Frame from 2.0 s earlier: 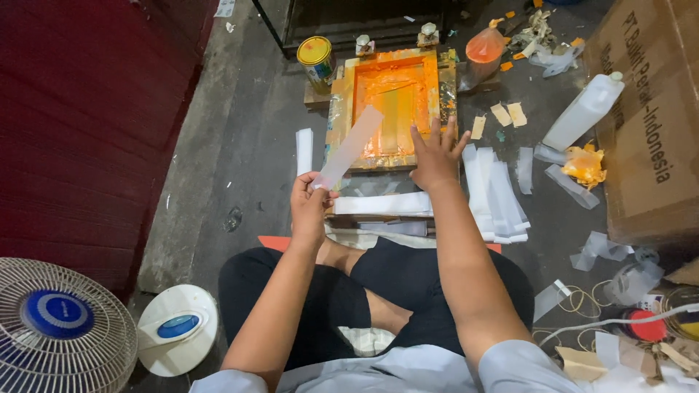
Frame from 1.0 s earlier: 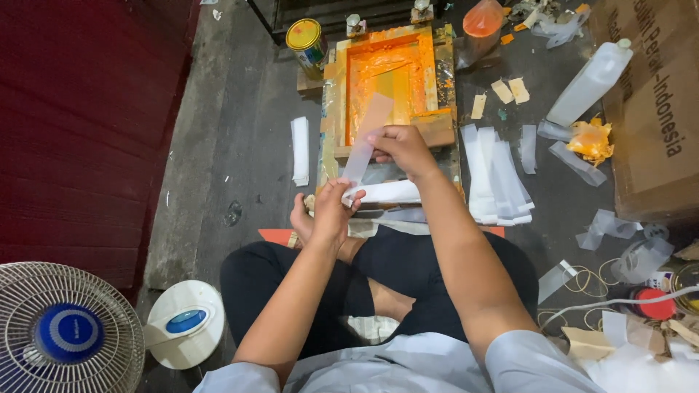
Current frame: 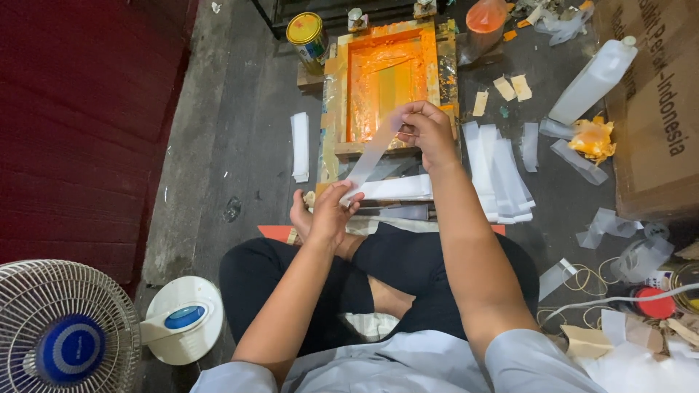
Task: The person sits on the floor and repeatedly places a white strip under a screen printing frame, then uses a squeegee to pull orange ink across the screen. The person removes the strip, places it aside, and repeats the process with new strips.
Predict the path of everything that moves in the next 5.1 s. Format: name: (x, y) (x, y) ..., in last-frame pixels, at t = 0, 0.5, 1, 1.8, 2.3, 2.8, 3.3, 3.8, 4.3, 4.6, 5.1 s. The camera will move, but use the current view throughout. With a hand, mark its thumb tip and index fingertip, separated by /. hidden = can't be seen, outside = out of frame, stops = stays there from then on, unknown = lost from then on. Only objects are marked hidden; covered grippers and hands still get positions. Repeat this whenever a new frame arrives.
translucent white strip: (374, 153) (383, 147) (400, 168) (344, 182) (288, 143) (291, 136) (303, 138) (301, 145) (303, 146) (301, 147) (280, 128)
left hand: (348, 184)/(349, 184) (359, 186)/(359, 178) (380, 204)/(368, 182) (320, 218)/(304, 198) (291, 175)/(279, 157) (294, 167)/(285, 160) (309, 163)/(294, 158) (311, 167)/(296, 152) (310, 171)/(301, 153) (307, 170)/(301, 154) (300, 151)/(282, 140)
right hand: (404, 115)/(402, 111) (408, 114)/(409, 109) (426, 98)/(400, 101) (357, 159)/(355, 145) (285, 127)/(282, 119) (284, 112)/(280, 104) (297, 118)/(297, 109) (280, 127)/(287, 102) (288, 129)/(294, 112) (287, 130)/(290, 106) (257, 138)/(254, 107)

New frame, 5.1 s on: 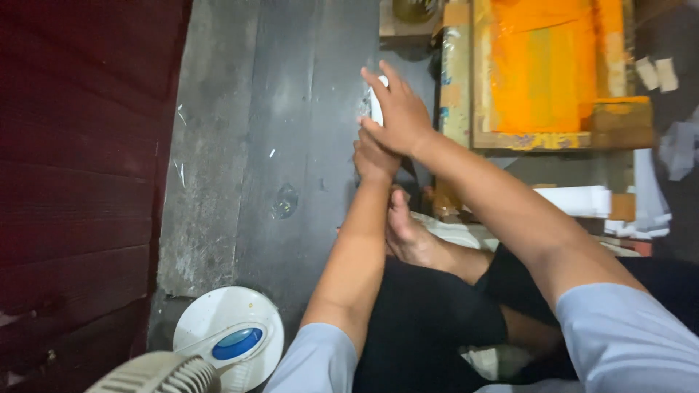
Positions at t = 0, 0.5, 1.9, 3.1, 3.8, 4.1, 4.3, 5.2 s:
translucent white strip: (377, 104) (395, 130) stops
translucent white strip: hidden hidden (545, 209) (537, 207) (542, 189) (533, 189) (535, 187) (556, 183)
left hand: (395, 136)/(367, 118) (442, 165)/(428, 135) (506, 222)/(496, 184) (505, 217)/(493, 190) (483, 201)/(472, 171) (465, 196)/(449, 169) (469, 191)/(450, 162) (542, 237)/(528, 189)
right hand: (361, 120)/(363, 73) (508, 201)/(506, 164) (594, 209)/(578, 180) (588, 218)/(575, 196) (603, 208)/(595, 179) (603, 206)/(597, 176) (621, 198)/(615, 171) (560, 221)/(559, 217)

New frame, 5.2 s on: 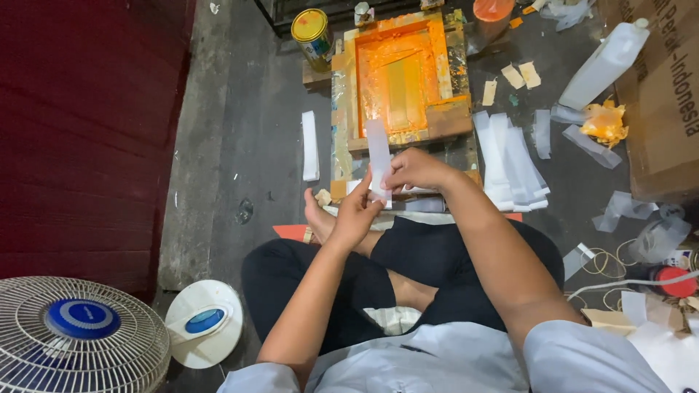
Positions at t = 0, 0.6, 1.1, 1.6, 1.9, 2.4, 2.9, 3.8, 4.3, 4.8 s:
translucent white strip: (379, 162) (403, 169) (409, 173) (405, 172) (404, 172) (405, 176) (404, 174) (389, 165) (384, 163) (390, 167)
left hand: (379, 202)/(367, 169) (396, 220)/(387, 184) (396, 222)/(391, 189) (395, 221)/(396, 205) (396, 212)/(400, 201) (385, 210)/(392, 208) (390, 214)/(395, 209) (384, 206)/(387, 200) (381, 205)/(383, 197) (385, 208)/(388, 200)
right hand: (383, 187)/(387, 186) (404, 139)/(410, 144) (419, 120)/(416, 119) (418, 121)/(415, 122) (417, 116)/(416, 119) (419, 113)/(409, 114) (411, 123)/(395, 119) (376, 184)/(367, 177) (373, 196)/(371, 201) (389, 164)/(394, 173)

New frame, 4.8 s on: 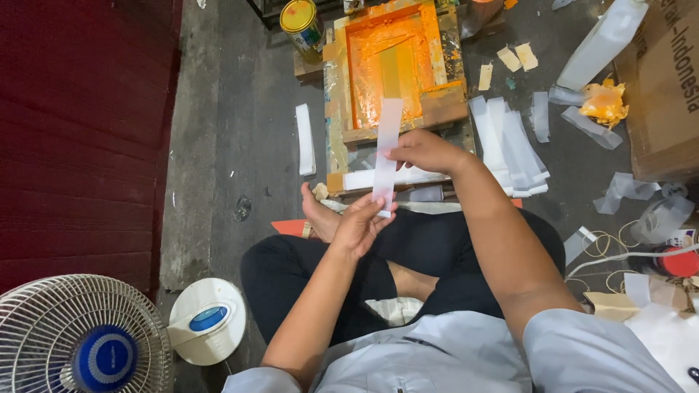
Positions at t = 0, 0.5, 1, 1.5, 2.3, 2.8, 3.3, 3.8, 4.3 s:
translucent white strip: (386, 157) (393, 163) (395, 166) (379, 175) (373, 180) (385, 118) (391, 101) (387, 132) (387, 132)
orange-inked wooden screen printing frame: (393, 71) (393, 71) (393, 71) (393, 71) (383, 42) (381, 32) (377, 25) (380, 33) (385, 52)
wooden squeegee: (444, 104) (444, 104) (444, 104) (442, 96) (437, 40) (433, 4) outside outside (424, 49)
left hand: (384, 199)/(386, 191) (388, 204)/(391, 197) (388, 206)/(389, 199) (371, 201)/(374, 191) (363, 204)/(367, 195) (387, 139)/(384, 135) (396, 119)/(391, 117) (358, 161)/(326, 140) (362, 181)/(328, 143)
right hand: (385, 154)/(391, 163) (401, 125)/(401, 135) (405, 114)/(401, 112) (410, 135)/(413, 90) (408, 79)/(413, 62) (408, 71)/(407, 50) (408, 54)/(408, 38) (406, 71)/(406, 48) (415, 102)/(412, 82)

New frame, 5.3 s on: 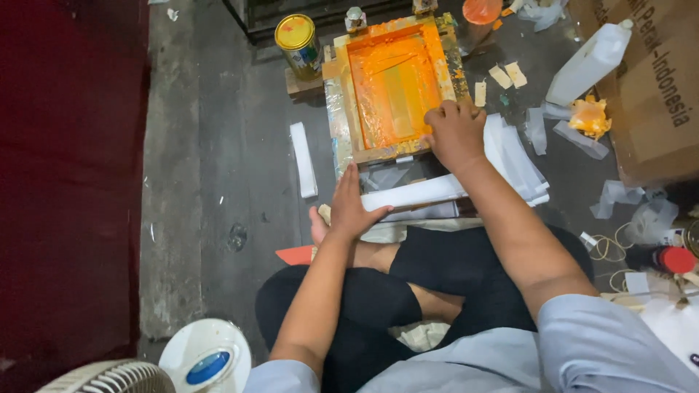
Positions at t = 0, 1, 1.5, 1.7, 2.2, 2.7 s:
wooden squeegee: (455, 109) (399, 90) (405, 139) (405, 126) (396, 87) (394, 122)
left hand: (393, 210)/(353, 163) (380, 209)/(375, 187) stops
right hand: (426, 134)/(430, 121) (379, 97)/(382, 95) (394, 137)/(395, 140) (392, 123)/(397, 129) (385, 107)/(381, 91) (388, 122)/(388, 117)

